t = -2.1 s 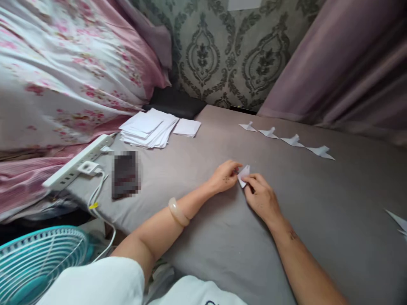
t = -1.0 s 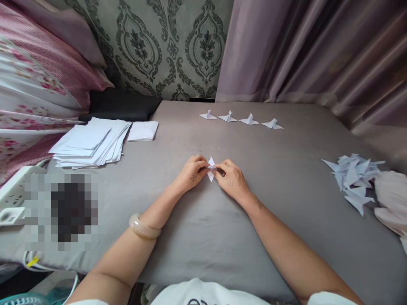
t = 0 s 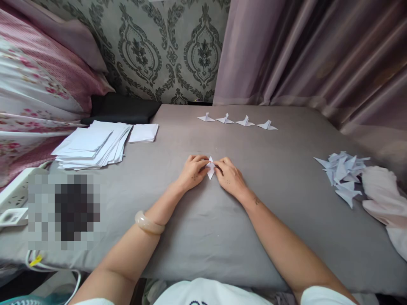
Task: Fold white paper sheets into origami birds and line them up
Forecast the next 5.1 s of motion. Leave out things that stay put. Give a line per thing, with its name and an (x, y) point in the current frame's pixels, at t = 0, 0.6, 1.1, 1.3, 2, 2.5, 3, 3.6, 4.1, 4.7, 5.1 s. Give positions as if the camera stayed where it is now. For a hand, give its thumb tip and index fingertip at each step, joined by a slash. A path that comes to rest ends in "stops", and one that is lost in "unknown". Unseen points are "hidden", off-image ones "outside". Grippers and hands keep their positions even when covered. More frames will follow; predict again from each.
right hand: (217, 170)/(211, 164) (227, 163)/(223, 159) (221, 163)/(218, 161) (220, 165)/(216, 164) (219, 167)/(214, 165) (214, 160)/(212, 166) (213, 161)/(211, 166) (214, 162)/(212, 164) (212, 160)/(213, 166) (213, 162)/(215, 166) (213, 163)/(215, 166)

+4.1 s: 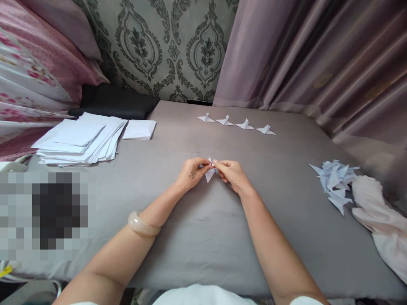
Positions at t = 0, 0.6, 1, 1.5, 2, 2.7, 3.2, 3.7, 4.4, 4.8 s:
white origami bird: (210, 170) (210, 170) (210, 171) (210, 171) (210, 171) (209, 168) (208, 169) (210, 169) (210, 166) (209, 161)
left hand: (212, 165)/(212, 166) (212, 167)/(213, 167) (212, 166)/(213, 167) (212, 166)/(212, 167) (212, 166)/(213, 167) (211, 163)/(211, 164) (209, 163)/(210, 164) (210, 163)/(210, 163) (206, 165)/(207, 164) (204, 165)/(204, 165)
right hand: (212, 162)/(213, 169) (213, 165)/(215, 168) (212, 165)/(214, 168) (215, 166)/(220, 169) (215, 166)/(217, 169) (215, 163)/(212, 163) (214, 164)/(213, 164) (214, 162)/(213, 165) (217, 161)/(214, 159) (217, 166)/(212, 164)

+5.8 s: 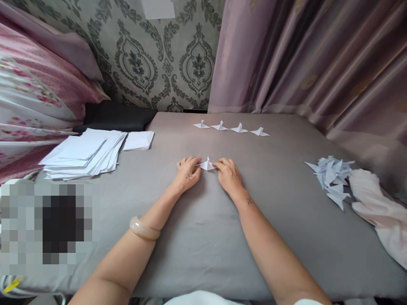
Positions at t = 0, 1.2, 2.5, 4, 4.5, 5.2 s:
white origami bird: (207, 165) (207, 176) (204, 175) (206, 175) (206, 175) (194, 164)
left hand: (198, 167)/(203, 162) (206, 173)/(207, 172) (205, 173)/(207, 175) (207, 173)/(209, 173) (207, 173)/(210, 174) (192, 160)/(195, 160)
right hand: (219, 168)/(211, 166) (213, 174)/(209, 173) (207, 169)/(208, 174) (209, 172)/(212, 175) (210, 172)/(213, 176) (217, 163)/(215, 165)

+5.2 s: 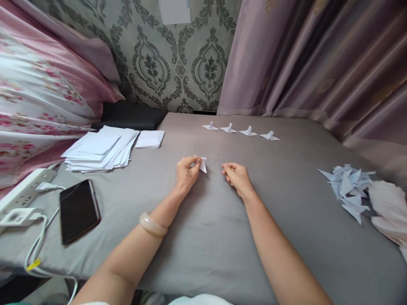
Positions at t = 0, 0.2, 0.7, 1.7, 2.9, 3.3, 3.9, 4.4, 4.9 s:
white origami bird: (202, 164) (197, 161) (197, 160) (195, 125) (192, 125) stops
small white paper sheet: (150, 138) (150, 138) (150, 138) (150, 138) (150, 138) (150, 138) (155, 133) (155, 136) (130, 129)
left hand: (200, 161)/(203, 161) (195, 158)/(197, 158) (192, 160)/(190, 162) (194, 126)/(191, 128) (152, 145)/(154, 147) (148, 143)/(144, 137) (162, 137)/(146, 133) (158, 137)/(147, 132) (139, 132)/(136, 127)
right hand: (225, 165)/(222, 167) (223, 166)/(220, 168) (222, 169)/(219, 171) (223, 167)/(219, 171) (222, 168)/(220, 171) (220, 168)/(220, 170) (220, 168)/(220, 170) (221, 168)/(220, 170) (255, 161)/(260, 155)

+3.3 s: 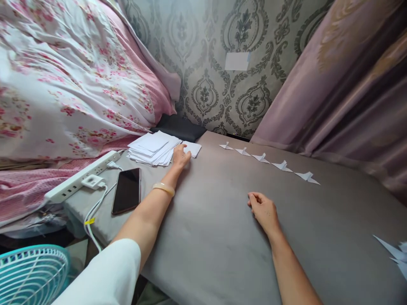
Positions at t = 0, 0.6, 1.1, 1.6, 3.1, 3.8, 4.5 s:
small white paper sheet: (192, 148) (195, 146) (195, 148) (182, 139) (250, 197) stops
left hand: (188, 152)/(186, 146) (199, 150)/(188, 144) (196, 150)/(188, 143) (186, 142)/(185, 138) (240, 193)/(237, 182) (235, 194)/(241, 197) (239, 193)/(236, 196)
right hand: (250, 194)/(248, 197) (250, 194)/(248, 196) (251, 194)/(248, 196) (290, 199)/(296, 195) (263, 200)/(262, 194) (262, 211)/(256, 201) (262, 202)/(262, 210)

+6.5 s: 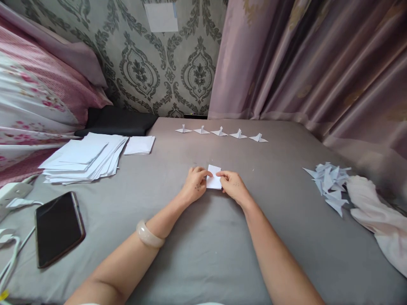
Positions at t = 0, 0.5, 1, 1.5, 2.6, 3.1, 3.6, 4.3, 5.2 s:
left hand: (203, 179)/(213, 178) (200, 181)/(213, 179) (210, 176)/(210, 179) (210, 177)/(208, 179) (212, 181)/(212, 180) (212, 180)/(212, 180) (212, 181)/(209, 179) (206, 175)/(205, 178) (205, 175)/(203, 179)
right hand: (221, 179)/(215, 175) (221, 183)/(216, 177) (220, 176)/(221, 182) (219, 175)/(222, 181) (221, 177)/(217, 173) (224, 177)/(217, 172) (220, 179)/(213, 176) (217, 176)/(217, 179) (216, 175)/(217, 180)

